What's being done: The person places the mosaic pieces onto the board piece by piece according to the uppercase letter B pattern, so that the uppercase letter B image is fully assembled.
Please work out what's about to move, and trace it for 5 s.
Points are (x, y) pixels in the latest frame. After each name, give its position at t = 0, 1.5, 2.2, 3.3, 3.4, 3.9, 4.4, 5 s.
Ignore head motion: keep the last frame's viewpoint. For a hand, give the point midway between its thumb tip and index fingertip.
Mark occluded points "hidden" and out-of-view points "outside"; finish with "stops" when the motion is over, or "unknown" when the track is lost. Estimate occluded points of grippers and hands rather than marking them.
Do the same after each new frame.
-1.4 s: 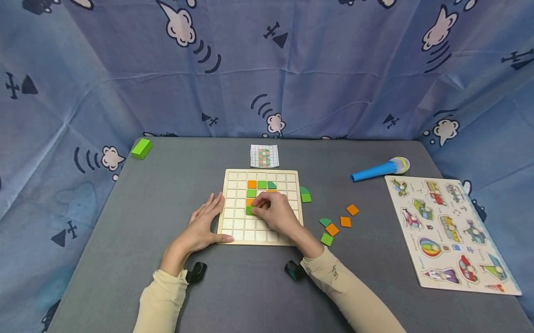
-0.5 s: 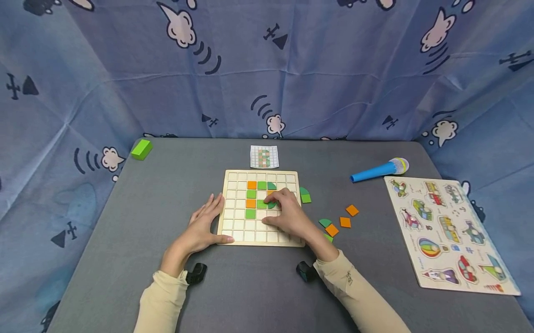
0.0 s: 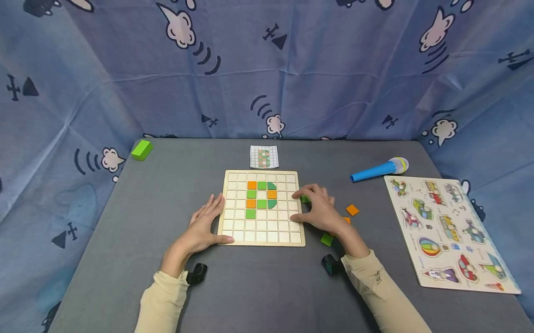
orange square tile: (352, 210) hidden (341, 208) (262, 213) stops
right hand: (300, 206) (330, 209) (345, 207) (272, 211) (271, 212) (286, 201) (311, 188) (311, 192)

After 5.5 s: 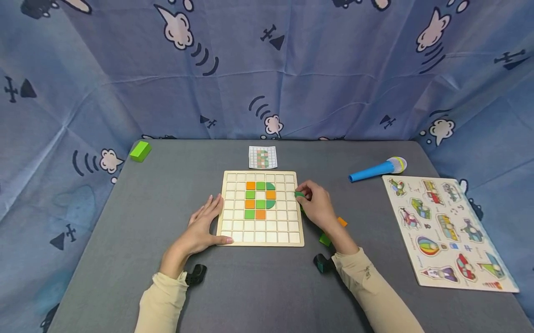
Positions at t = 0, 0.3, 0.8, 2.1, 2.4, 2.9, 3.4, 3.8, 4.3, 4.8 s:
teal quarter-circle tile: (300, 194) (277, 205) (270, 214) stops
orange square tile: (331, 229) (331, 229) (331, 229) (331, 229) (331, 229) (330, 224) (331, 221) (299, 217) (261, 223) (249, 225)
green square tile: (325, 240) (325, 240) (325, 240) (325, 240) (325, 240) (325, 231) (320, 223) stops
right hand: (305, 196) (288, 205) (280, 215) (316, 217) (326, 225) (334, 228) (332, 222) (306, 217) (271, 221) (260, 222)

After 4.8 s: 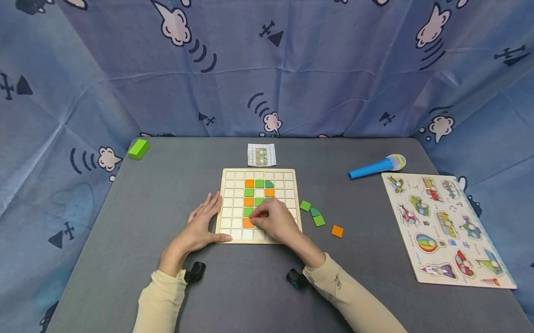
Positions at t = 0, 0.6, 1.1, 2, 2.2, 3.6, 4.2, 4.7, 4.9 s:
green square tile: (305, 205) (310, 207) (313, 208) (294, 217) (282, 220) (270, 223) stops
right hand: (259, 220) (294, 212) (319, 210) (303, 216) (292, 218) (287, 219) (321, 228) (336, 231) (333, 233)

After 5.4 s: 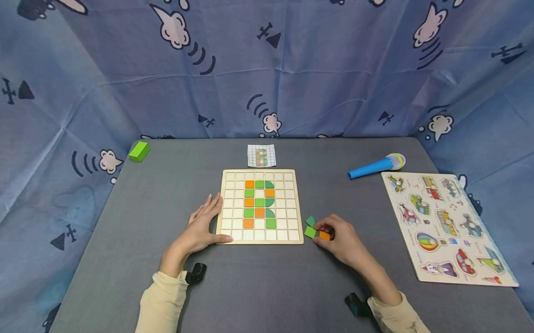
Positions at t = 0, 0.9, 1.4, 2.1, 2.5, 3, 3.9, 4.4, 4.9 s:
orange square tile: (325, 236) (323, 237) (323, 237) (323, 237) (323, 236) (324, 235) (328, 233) (295, 219) (267, 228)
green square tile: (310, 232) (268, 235) (250, 232) stops
right hand: (324, 234) (280, 232) (262, 230) (262, 232) (286, 230) (321, 231) (330, 236) (300, 221) (277, 228)

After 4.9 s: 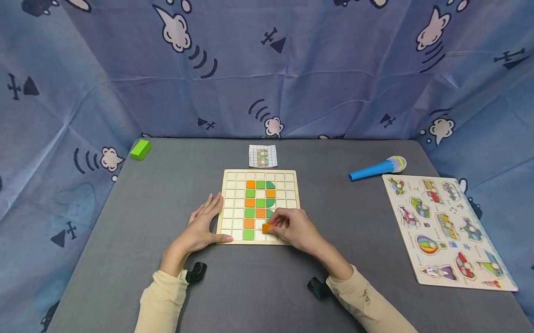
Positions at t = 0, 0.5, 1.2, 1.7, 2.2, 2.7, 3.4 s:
teal quarter-circle tile: (310, 223) (310, 223) (310, 225) (310, 227) (302, 224) (280, 228) (273, 233)
right hand: (278, 228) (270, 232) (296, 231) (316, 227) (306, 225) (287, 226) (282, 229)

